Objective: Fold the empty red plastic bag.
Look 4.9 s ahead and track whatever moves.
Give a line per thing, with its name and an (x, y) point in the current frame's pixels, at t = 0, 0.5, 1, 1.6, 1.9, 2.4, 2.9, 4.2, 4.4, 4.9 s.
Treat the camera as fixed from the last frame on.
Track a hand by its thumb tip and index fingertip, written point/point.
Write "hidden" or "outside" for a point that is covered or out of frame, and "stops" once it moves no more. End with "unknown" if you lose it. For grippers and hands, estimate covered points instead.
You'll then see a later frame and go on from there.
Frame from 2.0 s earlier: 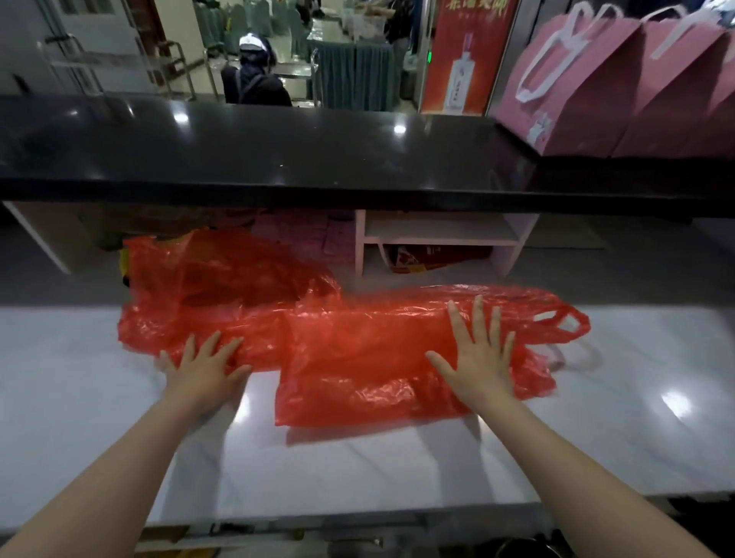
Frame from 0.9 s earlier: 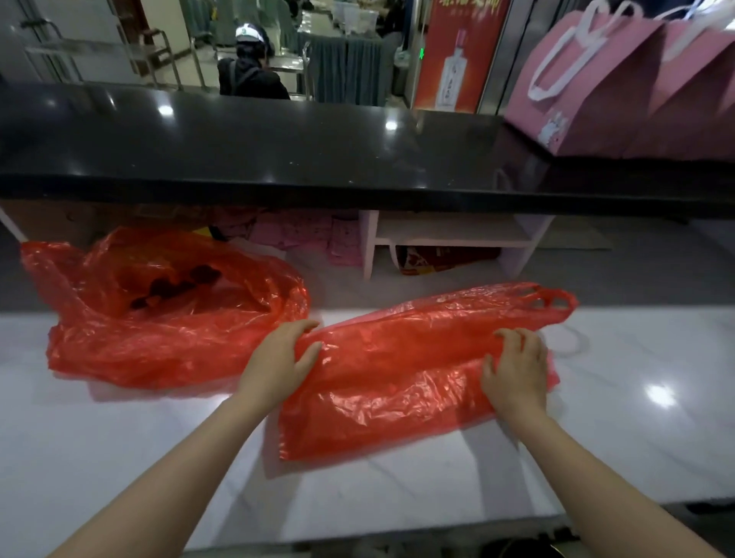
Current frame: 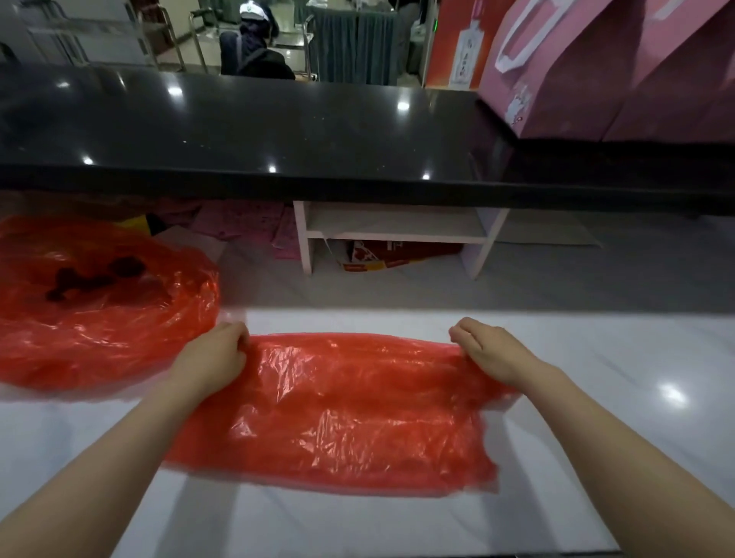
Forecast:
red plastic bag: (345, 411) (340, 428) (325, 400) (331, 388) (325, 386) (330, 392) (335, 392) (325, 383) stops
left hand: (235, 351)/(246, 342) (240, 351)/(239, 350) (217, 325)/(211, 337) (213, 338)/(184, 353) (215, 329)/(196, 336) (267, 330)/(277, 313) (250, 327)/(258, 315) (172, 331)/(178, 335) (182, 325)/(184, 322) (174, 350)/(184, 362)
right hand: (449, 333)/(454, 345) (494, 362)/(484, 355) (539, 343)/(530, 336) (527, 326)/(519, 313) (510, 339)/(511, 321) (427, 324)/(423, 325) (490, 353)/(483, 342) (521, 338)/(520, 326) (539, 326)/(516, 336) (482, 330)/(457, 355)

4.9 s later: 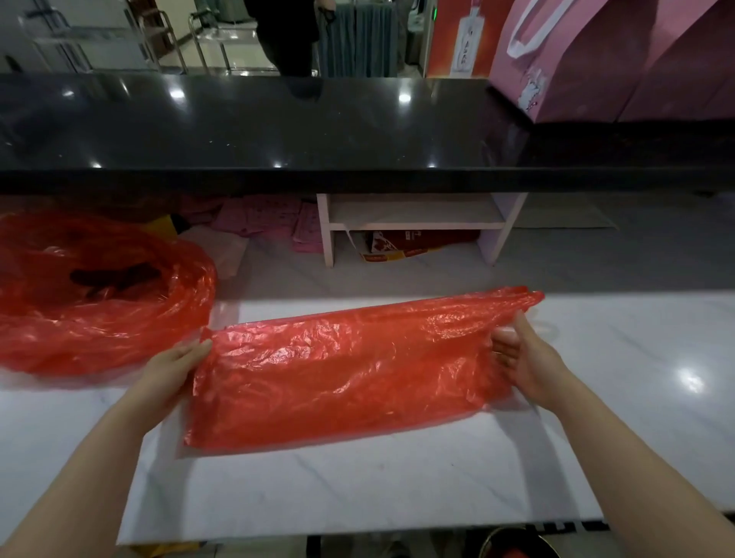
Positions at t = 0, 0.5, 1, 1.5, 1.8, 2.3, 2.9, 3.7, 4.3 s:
red plastic bag: (356, 372) (358, 364) (362, 351) (370, 354) (370, 353) (380, 351) (374, 359) (352, 369) (356, 368)
left hand: (210, 342)/(220, 353) (212, 331)/(224, 350) (237, 327)/(215, 305) (316, 358)/(293, 312) (319, 361)/(291, 311) (314, 360)/(289, 315) (316, 365)/(288, 315) (435, 376)/(412, 328) (436, 377)/(414, 330)
right hand: (505, 312)/(480, 337) (474, 340)/(473, 332) (476, 329)/(484, 324) (474, 339)/(486, 327) (434, 329)/(449, 288) (314, 356)/(319, 316) (460, 319)/(473, 293) (505, 332)/(508, 315) (514, 318)/(516, 319)

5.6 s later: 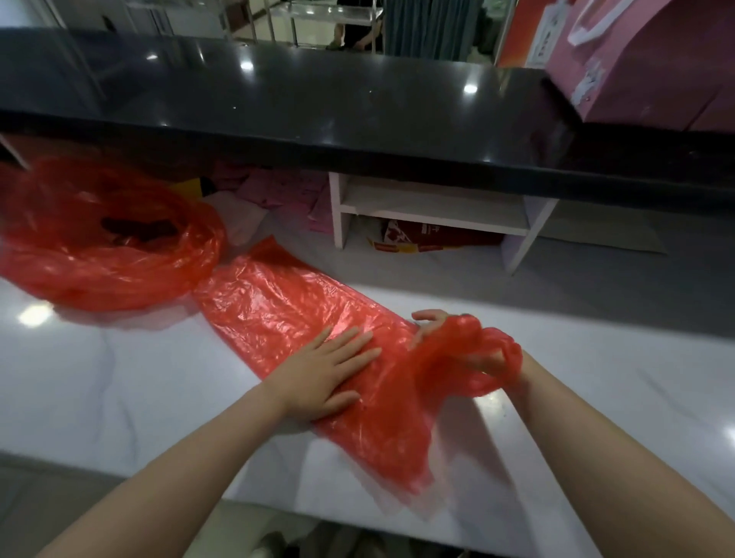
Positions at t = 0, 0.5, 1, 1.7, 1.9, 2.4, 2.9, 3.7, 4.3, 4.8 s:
red plastic bag: (350, 351) (317, 376) (300, 406) (280, 402) (287, 398) (283, 402) (284, 382) (283, 382) (279, 383) (295, 379)
left hand: (359, 387)/(378, 344) (292, 479)/(307, 418) (248, 495)/(275, 486) outside/(328, 492) (284, 546)/(295, 461) (251, 522)/(280, 460) (231, 455)/(246, 464) (269, 442)/(265, 389) (300, 480)/(293, 414) (236, 433)/(243, 435)
right hand: (423, 335)/(410, 325) (382, 417)/(388, 375) (367, 434)/(384, 445) (362, 422)/(383, 436) (357, 428)/(385, 392) (334, 519)/(321, 427) (368, 453)/(358, 428) (355, 412)/(354, 379) (330, 474)/(327, 391) (366, 385)/(378, 391)

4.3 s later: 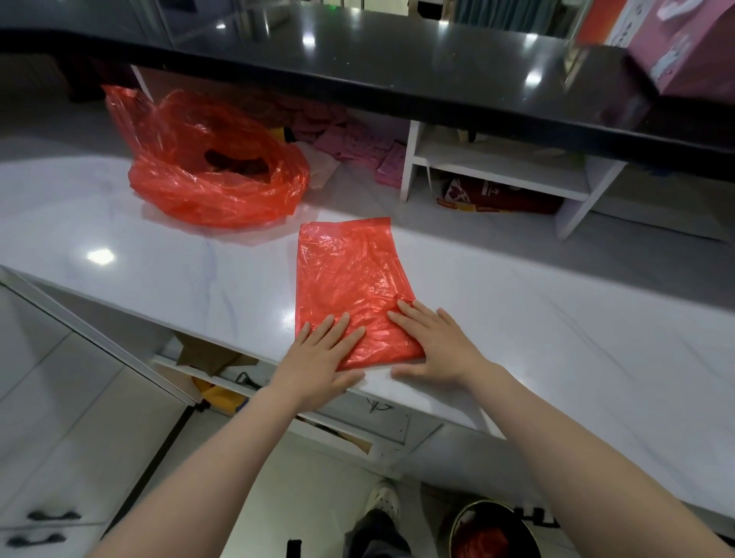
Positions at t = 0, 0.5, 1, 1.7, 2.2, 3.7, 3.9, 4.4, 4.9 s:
red plastic bag: (354, 291) (366, 290) (369, 291) (369, 292) (377, 285) (382, 276) (383, 276) (381, 279) (371, 280)
left hand: (364, 368)/(360, 319) (317, 324)/(320, 328) (354, 331)/(366, 290) (367, 347)/(366, 299) (336, 286)/(335, 278) (384, 261)/(389, 239) (386, 265)/(387, 240) (383, 260)/(380, 228) (280, 204)/(274, 169)
right hand: (390, 366)/(390, 307) (425, 305)/(434, 312) (417, 296)/(430, 298) (393, 341)/(389, 295) (429, 270)/(431, 282) (390, 261)/(397, 241) (389, 265)/(396, 242) (387, 270)/(395, 246) (335, 212)/(336, 198)

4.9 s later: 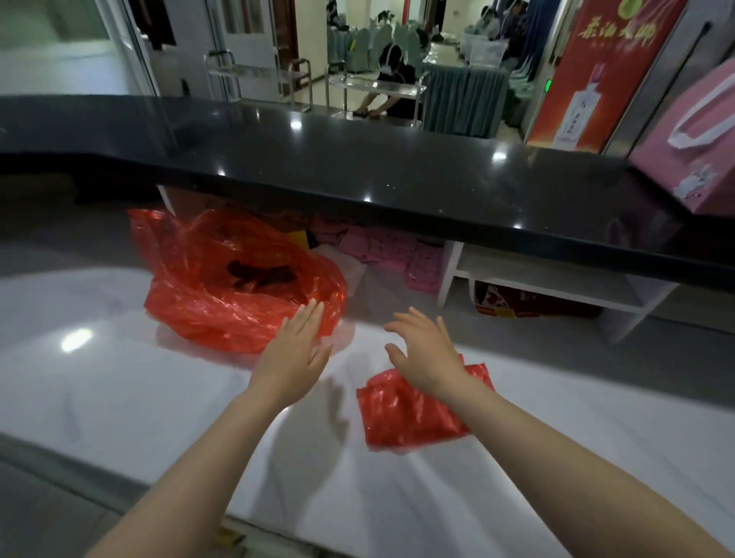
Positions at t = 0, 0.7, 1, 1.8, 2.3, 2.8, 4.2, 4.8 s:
red plastic bag: (239, 282) (244, 288) (251, 288) (383, 317) (424, 321) (452, 387) (526, 438) (525, 459)
left hand: (328, 337)/(319, 297) (220, 337)/(220, 312) (256, 304)/(262, 291) (327, 252)/(328, 241) (425, 272)/(413, 278) (340, 287)/(340, 293) (380, 457)/(403, 464) (371, 491)/(392, 491)
right hand: (387, 341)/(383, 322) (299, 311)/(288, 304) (319, 270)/(318, 242) (428, 333)/(459, 302) (452, 369)/(465, 287) (551, 315)/(561, 322) outside outside

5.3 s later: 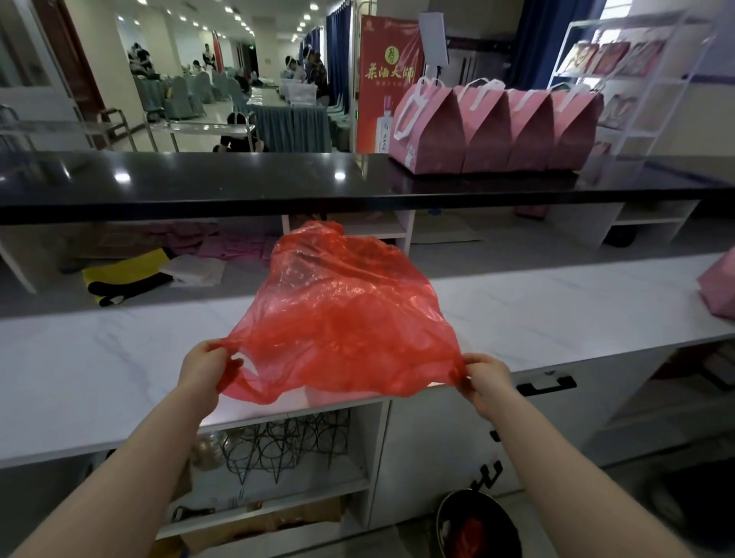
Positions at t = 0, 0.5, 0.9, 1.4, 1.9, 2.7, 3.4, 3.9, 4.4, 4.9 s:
red plastic bag: (345, 322) (340, 332) (342, 323) (351, 316) (351, 340) (349, 336) (369, 353) (356, 261) (326, 221) (324, 291)
left hand: (223, 353)/(232, 345) (196, 359)/(208, 362) (221, 351)/(223, 348) (153, 361)/(153, 346) (174, 391)/(175, 372) (241, 306)/(227, 262) (323, 288)/(311, 276) (248, 242)/(251, 230) (225, 202)/(264, 239) (301, 328)/(299, 324)
right hand: (464, 379)/(457, 359) (498, 365)/(488, 347) (498, 365)/(489, 346) (492, 357)/(489, 336) (478, 374)/(479, 365) (433, 356)/(425, 349) (431, 322)/(434, 327) (421, 213)/(421, 220) (377, 245)/(388, 224) (370, 317)/(382, 300)

